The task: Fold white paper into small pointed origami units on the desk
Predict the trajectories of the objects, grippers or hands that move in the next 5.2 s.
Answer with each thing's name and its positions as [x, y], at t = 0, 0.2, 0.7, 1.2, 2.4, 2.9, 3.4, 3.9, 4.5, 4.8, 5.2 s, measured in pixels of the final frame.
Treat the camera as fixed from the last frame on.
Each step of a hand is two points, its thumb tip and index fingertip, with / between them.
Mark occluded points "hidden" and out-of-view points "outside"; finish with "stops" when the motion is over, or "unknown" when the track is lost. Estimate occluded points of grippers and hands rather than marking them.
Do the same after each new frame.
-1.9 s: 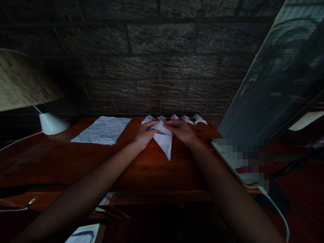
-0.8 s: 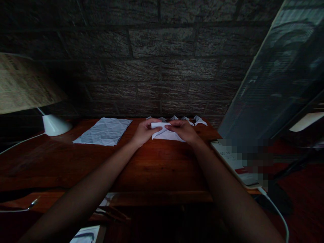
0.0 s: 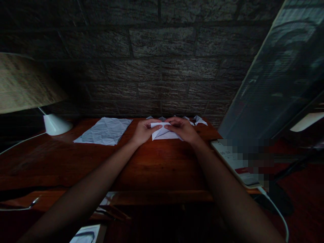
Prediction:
left hand: [162, 126]/[162, 122] [163, 126]/[162, 123] [164, 128]/[163, 124] [164, 128]/[163, 125] [159, 120]/[161, 122] [164, 129]/[164, 126] [163, 124]/[163, 126] [161, 121]/[161, 128] [161, 123]/[162, 126] [160, 123]/[161, 124] [159, 121]/[159, 122]
right hand: [165, 127]/[164, 123] [165, 126]/[165, 124] [166, 124]/[165, 124] [166, 125]/[165, 125] [167, 125]/[165, 126] [166, 124]/[165, 125] [167, 123]/[168, 122] [168, 122]/[167, 122] [167, 125]/[167, 124] [169, 123]/[168, 122] [170, 122]/[169, 121]

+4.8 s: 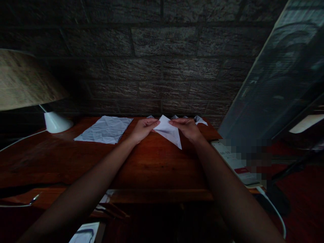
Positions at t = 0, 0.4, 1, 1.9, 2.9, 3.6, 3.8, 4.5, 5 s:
left hand: [161, 122]/[162, 123] [160, 121]/[160, 122] [162, 125]/[163, 125] [162, 125]/[161, 130] [161, 124]/[161, 122] [163, 130]/[164, 126] [163, 129]/[163, 126] [162, 123]/[162, 129] [162, 129]/[161, 117]
right hand: [170, 122]/[169, 121] [171, 121]/[170, 120] [168, 125]/[168, 125] [167, 125]/[166, 125] [164, 126]/[163, 125] [166, 124]/[167, 129] [167, 122]/[167, 129] [167, 123]/[167, 130] [169, 121]/[167, 122]

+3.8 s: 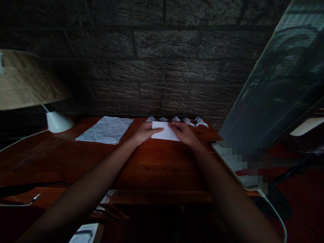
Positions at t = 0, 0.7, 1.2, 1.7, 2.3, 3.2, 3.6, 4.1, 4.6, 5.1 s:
folded white origami paper: [165, 132] [166, 133] [167, 131] [167, 131] [166, 131] [165, 132] [165, 134] [165, 132] [167, 123] [163, 126]
left hand: [164, 130]/[164, 127] [162, 124]/[162, 130] [163, 130]/[162, 119] [161, 123]/[160, 119] [162, 124]/[160, 119] [163, 126]/[161, 121] [162, 124]/[162, 127] [163, 132]/[163, 128] [165, 128]/[164, 128] [166, 130]/[164, 125]
right hand: [167, 124]/[168, 130] [168, 124]/[168, 131] [169, 122]/[168, 123] [167, 125]/[168, 120] [165, 126]/[165, 123] [166, 125]/[164, 123] [165, 126]/[164, 126] [169, 123]/[172, 116] [163, 129]/[169, 115] [167, 128]/[165, 119]

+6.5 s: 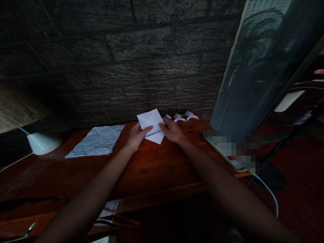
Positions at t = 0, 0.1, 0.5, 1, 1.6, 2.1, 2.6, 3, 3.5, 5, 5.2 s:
folded white origami paper: [152, 126] [153, 125] [150, 127] [152, 123] [154, 121] [159, 125] [149, 124] [149, 125] [152, 128] stops
right hand: [160, 124]/[158, 124] [161, 122]/[159, 123] [154, 127]/[157, 123] [157, 122]/[158, 124] [157, 121]/[156, 123] [159, 122]/[158, 121] [152, 128]/[156, 126] [156, 123]/[156, 121] [156, 122]/[156, 124] [156, 127]/[155, 125] [156, 126]/[154, 125]

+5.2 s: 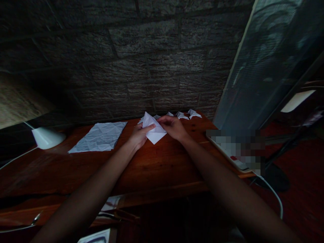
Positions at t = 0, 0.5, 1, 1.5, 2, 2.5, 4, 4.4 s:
folded white origami paper: [153, 128] [151, 127] [149, 126] [152, 127] [153, 127] [152, 128] [161, 128] [161, 128]
right hand: [158, 124]/[156, 122] [157, 121]/[156, 122] [154, 127]/[154, 123] [156, 125]/[156, 123] [157, 123]/[156, 123] [156, 124]/[155, 123] [163, 120]/[160, 112] [161, 120]/[159, 119]

